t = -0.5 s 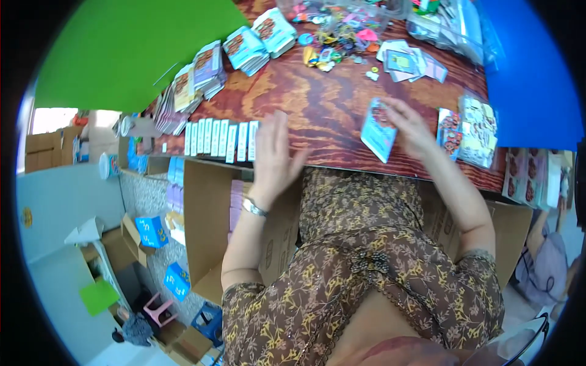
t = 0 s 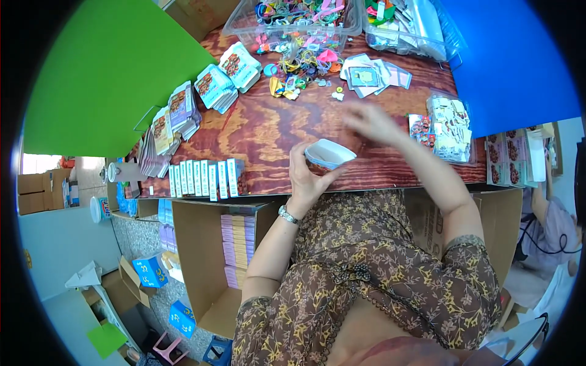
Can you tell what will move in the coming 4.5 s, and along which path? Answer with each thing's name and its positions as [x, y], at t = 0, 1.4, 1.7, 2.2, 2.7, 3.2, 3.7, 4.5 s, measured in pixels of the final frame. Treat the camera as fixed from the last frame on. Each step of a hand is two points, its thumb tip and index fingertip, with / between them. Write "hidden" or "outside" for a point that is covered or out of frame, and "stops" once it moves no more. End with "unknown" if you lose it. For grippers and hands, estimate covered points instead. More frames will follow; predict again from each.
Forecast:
small blue printed carton: [327, 156] [324, 146] [321, 146] [328, 149] [326, 148] [322, 147] [325, 146] [320, 136]
blue-green picture card: [363, 76] [337, 144] hidden hidden hidden hidden hidden hidden
yellow elastic band trinket: hidden hidden hidden hidden hidden hidden [329, 61] [338, 80]
left hand: [339, 168]/[313, 144] [329, 158]/[307, 132] [324, 162]/[307, 135] [330, 161]/[311, 136] [328, 161]/[309, 135] [330, 157]/[305, 139] [333, 157]/[307, 138] [333, 150]/[305, 136]
right hand: [344, 118]/[340, 108] [344, 139]/[335, 130] [335, 152]/[324, 139] [443, 108]/[441, 100] [427, 117]/[428, 109] [333, 74]/[333, 63] [328, 53]/[330, 50] [338, 67]/[338, 68]

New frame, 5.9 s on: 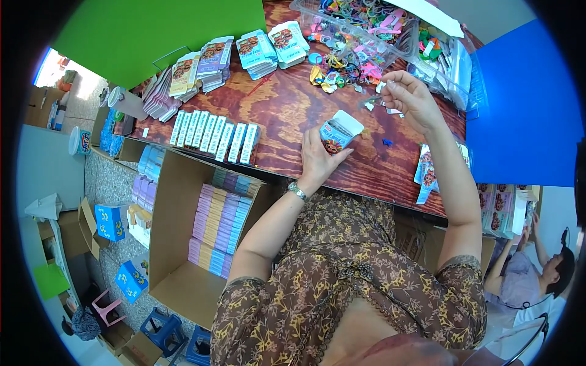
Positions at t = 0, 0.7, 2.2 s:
small blue printed carton: [338, 134] [323, 138] [336, 139]
yellow elastic band trinket: [378, 97] [366, 123] [346, 139]
left hand: [348, 151]/[325, 129] [335, 155]/[311, 136] [346, 155]/[326, 127]
right hand: [389, 82]/[381, 79] [374, 135]/[366, 121] [354, 145]/[348, 127]

